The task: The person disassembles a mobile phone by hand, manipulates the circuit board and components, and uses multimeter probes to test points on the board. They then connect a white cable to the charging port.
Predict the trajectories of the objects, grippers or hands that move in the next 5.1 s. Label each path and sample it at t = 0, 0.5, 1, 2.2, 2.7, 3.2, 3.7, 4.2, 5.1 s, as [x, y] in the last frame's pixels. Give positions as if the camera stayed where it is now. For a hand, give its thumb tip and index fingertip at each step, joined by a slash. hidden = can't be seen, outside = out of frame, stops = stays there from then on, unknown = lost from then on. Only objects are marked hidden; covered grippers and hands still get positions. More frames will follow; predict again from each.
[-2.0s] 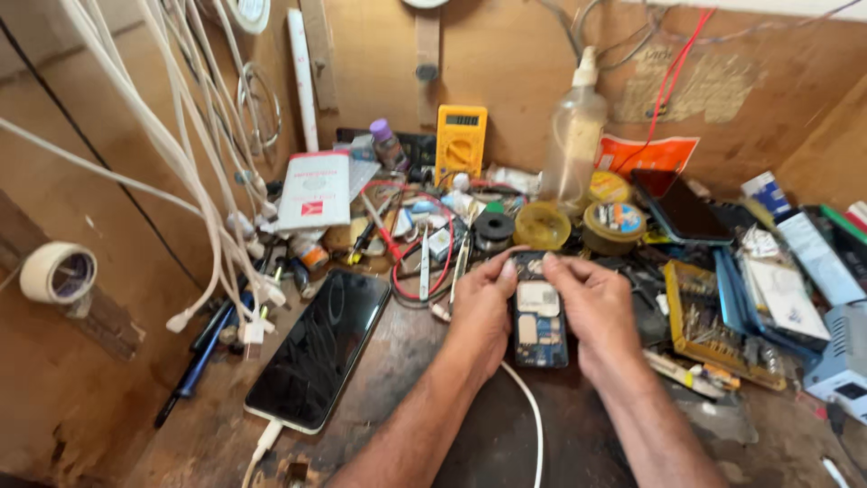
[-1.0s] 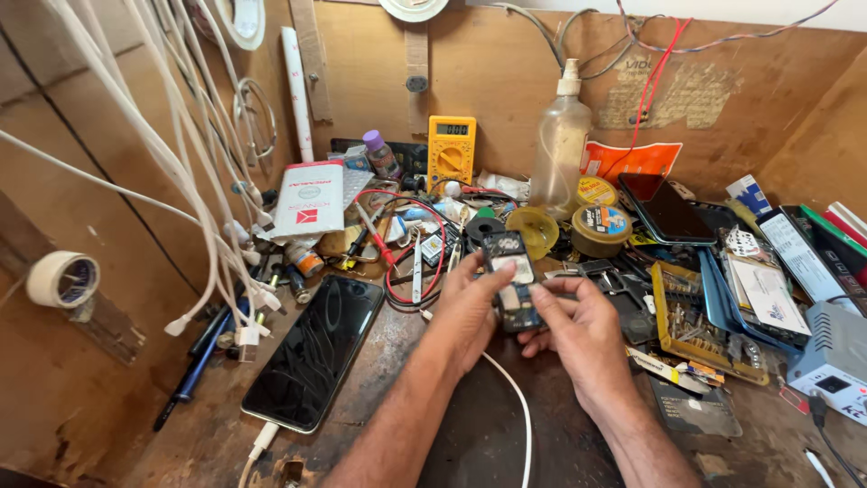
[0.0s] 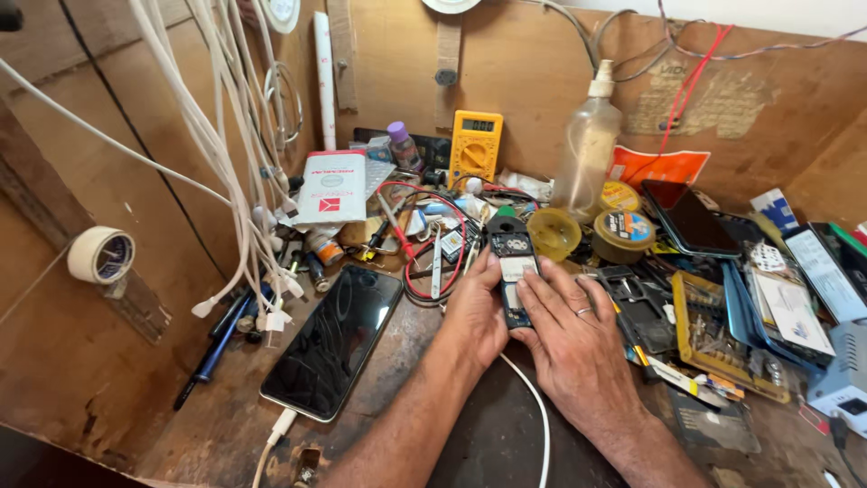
left hand: [498, 256]/[511, 234] [492, 254]/[507, 234] [492, 249]/[509, 229] [491, 247]/[506, 226] [483, 242]/[501, 225] [496, 252]/[495, 226] [487, 247]/[502, 226] [492, 245]/[508, 224] [483, 243]/[500, 222]
right hand: [518, 333]/[524, 284] [519, 334]/[537, 268] [497, 346]/[526, 264] [491, 336]/[515, 267] [503, 324]/[535, 265] [504, 308]/[537, 251] [510, 330]/[531, 272] [499, 343]/[522, 274] [522, 339]/[540, 287]

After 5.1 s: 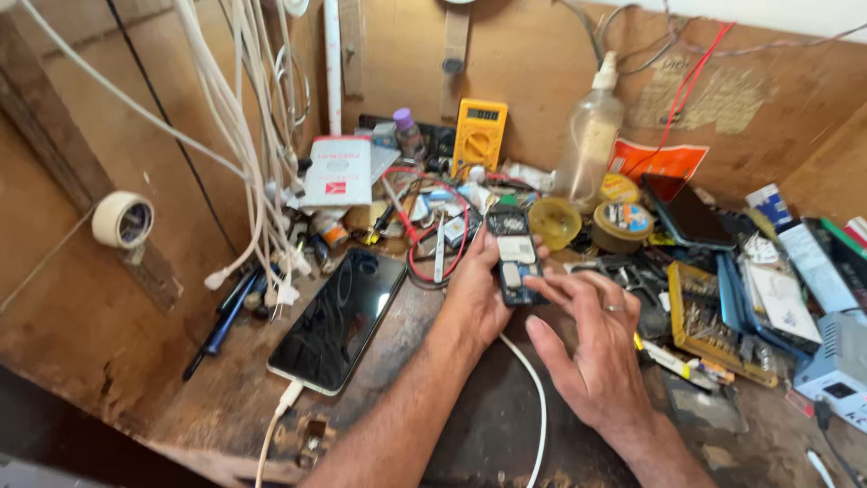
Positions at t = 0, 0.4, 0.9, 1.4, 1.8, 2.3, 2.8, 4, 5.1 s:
opened black keypad phone with exposed circuit board: [515, 258] [517, 256] [542, 258] [577, 251] [579, 256] [577, 258] [576, 260] [535, 269] [536, 276]
left hand: [489, 231]/[506, 212] [491, 232]/[507, 212] [523, 228]/[541, 230] [551, 275]/[552, 237] [553, 282]/[558, 245] [550, 284]/[558, 246] [549, 287]/[557, 248] [503, 234]/[516, 225] [508, 250]/[520, 238]
right hand: [527, 320]/[546, 271] [527, 321]/[541, 279] [544, 267]/[578, 229] [575, 254]/[631, 221] [556, 260]/[615, 223] [552, 263]/[618, 226] [549, 265]/[614, 229] [524, 294]/[549, 253] [518, 300]/[521, 260]

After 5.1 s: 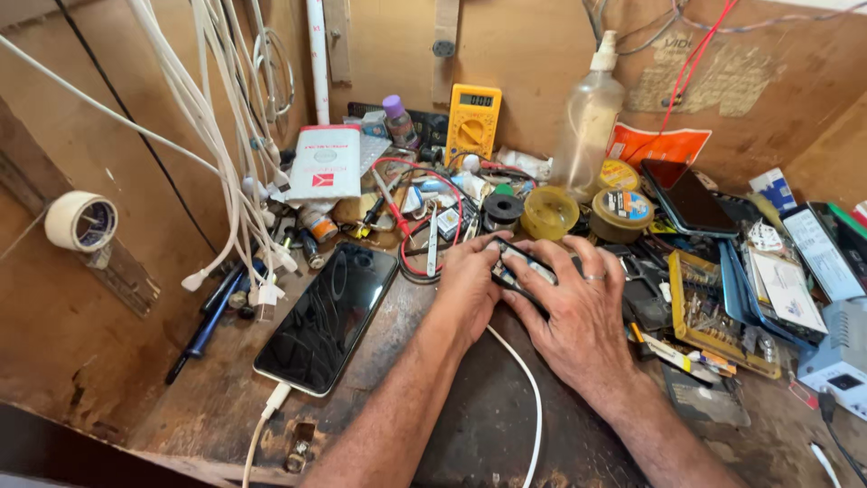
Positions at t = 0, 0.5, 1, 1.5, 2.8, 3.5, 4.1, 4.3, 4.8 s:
opened black keypad phone with exposed circuit board: [526, 272] [525, 272] [526, 272] [525, 280] [542, 249] [539, 257] [541, 261] [542, 260] [534, 271]
black plastic phone housing frame: [641, 287] [641, 287] [641, 287] [641, 287] [635, 280] [641, 264] [658, 252] [645, 248] [550, 254]
left hand: [497, 247]/[510, 233] [495, 242]/[510, 230] [497, 241]/[514, 231] [503, 247]/[518, 235] [544, 250]/[549, 245] [521, 242]/[552, 244] [531, 246]/[555, 245] [527, 240]/[553, 237] [504, 220]/[555, 232]
right hand: [506, 299]/[508, 258] [510, 297]/[524, 258] [514, 296]/[523, 253] [513, 302]/[523, 259] [633, 309]/[640, 275] [641, 278]/[666, 249] [691, 252]/[652, 253] [683, 249]/[635, 252] [604, 291]/[580, 230]

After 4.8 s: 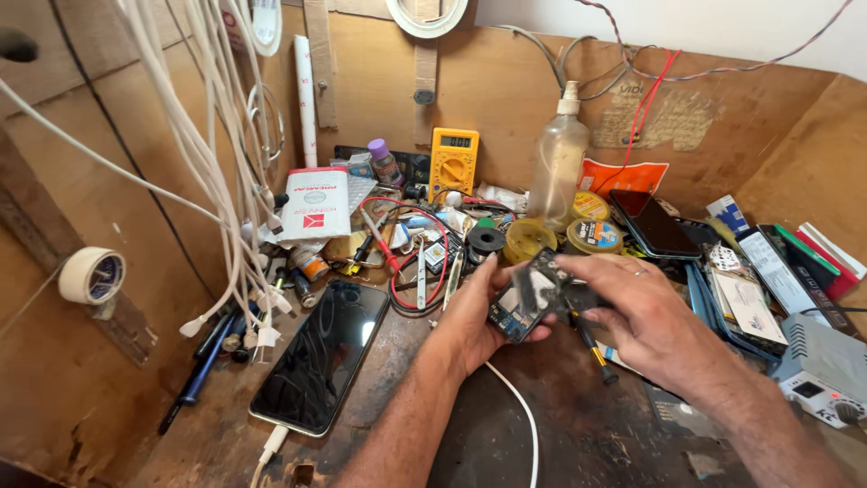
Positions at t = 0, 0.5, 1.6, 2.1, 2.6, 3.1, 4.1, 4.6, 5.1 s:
opened black keypad phone with exposed circuit board: [523, 301] [530, 315] [539, 290] [529, 305] [536, 318] [535, 328] [538, 328] [527, 310] [521, 293]
black plastic phone housing frame: [538, 286] [532, 313] [539, 290] [529, 305] [537, 318] [536, 327] [538, 328] [527, 309] [522, 293]
left hand: [493, 253]/[541, 263] [491, 250]/[554, 282] [519, 275]/[537, 263] [518, 263]/[518, 250] [528, 278]/[526, 266] [524, 270]/[524, 277] [521, 276]/[514, 282] [516, 266]/[514, 263] [499, 256]/[497, 252]
right hand: [590, 319]/[564, 262] [575, 325]/[530, 286] [561, 308]/[559, 301] [546, 331]/[546, 311] [557, 264]/[548, 275] [544, 273]/[543, 278] [533, 274]/[538, 280] [549, 308]/[543, 316] [541, 333]/[534, 330]

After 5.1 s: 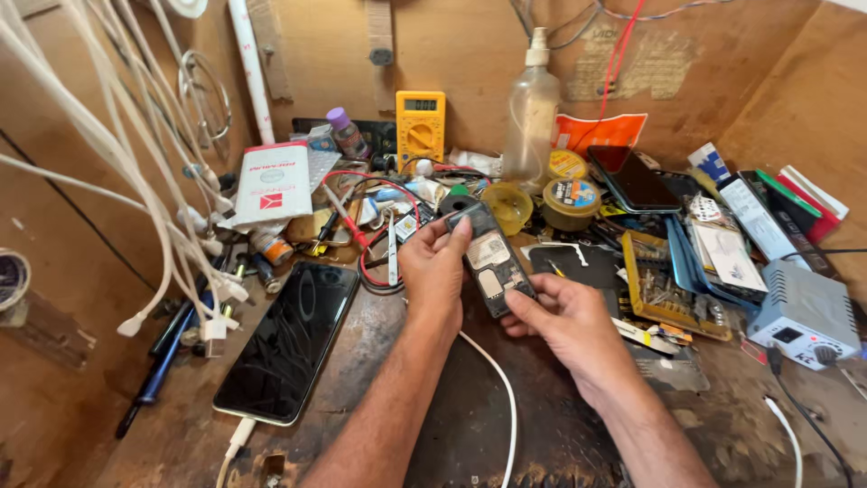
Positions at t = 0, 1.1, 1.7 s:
opened black keypad phone with exposed circuit board: [490, 259] [507, 248] [515, 246]
black plastic phone housing frame: [490, 259] [507, 248] [515, 246]
left hand: [465, 222]/[464, 217] [505, 249]/[505, 239] [518, 275]/[506, 249]
right hand: [512, 299]/[505, 295] [522, 276]/[516, 282] [535, 277]/[539, 269]

